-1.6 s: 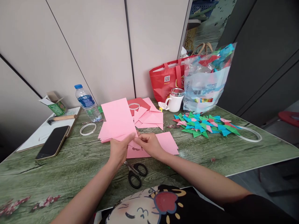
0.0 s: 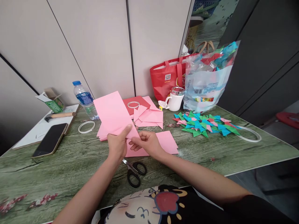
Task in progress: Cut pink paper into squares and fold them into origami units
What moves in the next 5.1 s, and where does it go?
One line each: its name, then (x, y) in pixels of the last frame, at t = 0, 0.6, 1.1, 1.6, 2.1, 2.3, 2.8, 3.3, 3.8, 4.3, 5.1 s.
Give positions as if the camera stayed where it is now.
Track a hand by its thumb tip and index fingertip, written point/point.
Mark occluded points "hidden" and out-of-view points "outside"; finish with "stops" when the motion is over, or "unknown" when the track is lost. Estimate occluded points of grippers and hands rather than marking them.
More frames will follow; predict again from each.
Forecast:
pink paper strip with two folded ends: (115, 116) (112, 117) (114, 120) (113, 121) (113, 122) (112, 123) (113, 117) (123, 119) (123, 118) (123, 119) (126, 116)
left hand: (132, 125)/(129, 123) (129, 124)/(125, 121) (128, 124)/(124, 120) (128, 124)/(123, 119) (126, 123)/(121, 118) (126, 123)/(120, 119) (129, 125)/(124, 120) (136, 131)/(134, 130) stops
right hand: (132, 139)/(132, 140) (132, 141)/(131, 141) (133, 138)/(132, 142) (133, 138)/(133, 141) (133, 137)/(134, 141) (134, 136)/(133, 141) (134, 140)/(133, 138) (138, 133)/(138, 136) (138, 134)/(137, 136) (138, 134)/(137, 136) (139, 131)/(139, 133)

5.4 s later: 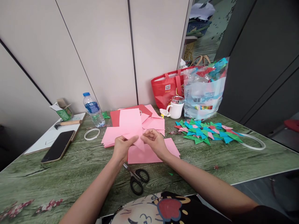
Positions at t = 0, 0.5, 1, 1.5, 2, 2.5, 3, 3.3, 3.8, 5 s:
left hand: (139, 137)/(136, 138) (142, 140)/(140, 137) (147, 145)/(145, 142) (144, 144)/(141, 142) (143, 143)/(140, 138) (141, 145)/(139, 140) (131, 135)/(128, 133) (124, 132)/(119, 129) (124, 126)/(128, 129) (125, 127)/(124, 122)
right hand: (142, 138)/(144, 136) (142, 140)/(142, 133) (143, 138)/(143, 131) (142, 146)/(139, 131) (142, 147)/(139, 130) (143, 148)/(139, 131) (143, 147)/(139, 130) (143, 147)/(139, 130) (143, 145)/(140, 128) (148, 131)/(148, 129)

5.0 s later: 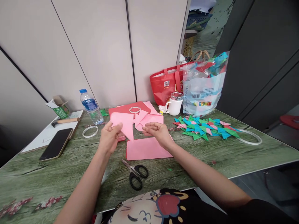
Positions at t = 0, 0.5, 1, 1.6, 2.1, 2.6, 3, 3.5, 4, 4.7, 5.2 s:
pink paper strip with two folded ends: (123, 122) (138, 133) (136, 122) (125, 127) (124, 126) (128, 123) (127, 123) (127, 125) (126, 125) (128, 121) (127, 122)
left hand: (123, 124)/(122, 119) (130, 137)/(131, 125) (102, 121)/(126, 116) (126, 126)/(123, 119) (130, 126)/(129, 119) (138, 133)/(136, 127) (137, 132)/(135, 129) (136, 133)/(134, 133) (136, 132)/(133, 130) (136, 132)/(133, 131) (136, 132)/(133, 133)
right hand: (146, 127)/(146, 126) (158, 118)/(154, 115) (154, 123)/(153, 119) (140, 141)/(136, 136) (141, 133)/(143, 134) (143, 132)/(146, 126) (140, 136)/(141, 131) (138, 137)/(138, 140) stops

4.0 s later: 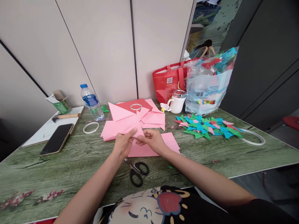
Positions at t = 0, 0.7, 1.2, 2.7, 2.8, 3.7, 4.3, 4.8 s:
pink paper strip with two folded ends: (127, 121) (129, 118) (128, 118) (118, 120) (118, 120) (120, 121) (124, 121) (126, 121)
left hand: (137, 129)/(134, 127) (137, 129)/(134, 128) (137, 129)/(134, 130) (133, 126)/(130, 122) (133, 126)/(130, 122) (134, 127)/(132, 125) (139, 131)/(136, 130) (139, 131)/(136, 133)

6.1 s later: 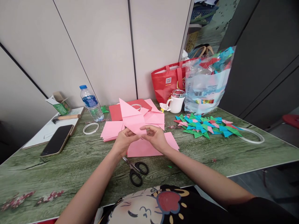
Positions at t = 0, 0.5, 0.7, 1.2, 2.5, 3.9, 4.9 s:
pink paper strip with two folded ends: (133, 119) (132, 120) (131, 119) (132, 119) (150, 118) stops
left hand: (142, 137)/(140, 129) (141, 137)/(140, 135) (140, 137)/(139, 134) (128, 128)/(125, 125) (139, 150)/(141, 137) (135, 130)/(132, 124) (137, 128)/(138, 121)
right hand: (142, 136)/(140, 130) (143, 136)/(140, 127) (142, 136)/(139, 127) (142, 135)/(139, 126) (157, 123)/(154, 116) (144, 146)/(149, 144) (139, 137)/(140, 133)

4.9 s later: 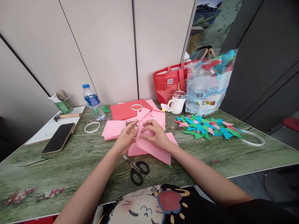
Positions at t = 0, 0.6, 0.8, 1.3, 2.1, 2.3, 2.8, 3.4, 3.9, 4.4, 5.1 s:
pink rectangular paper strip: (153, 146) (152, 143) (152, 143) (150, 152) (149, 156) (150, 159) (155, 149) (154, 149) stops
left hand: (138, 127)/(140, 120) (128, 121)/(139, 121) (131, 121)/(137, 119) (136, 126)/(136, 120) (133, 125)/(133, 119) (137, 129)/(135, 119) (141, 133)/(143, 128) (141, 133)/(141, 127) (139, 131)/(138, 128) (142, 140)/(142, 126) (142, 136)/(140, 130)
right hand: (141, 136)/(141, 133) (146, 129)/(144, 127) (147, 128)/(144, 126) (143, 133)/(139, 129) (142, 134)/(141, 131) (140, 139)/(142, 134) (145, 132)/(147, 126) (143, 135)/(142, 129) (142, 136)/(140, 129) (144, 133)/(140, 128) (142, 135)/(140, 129)

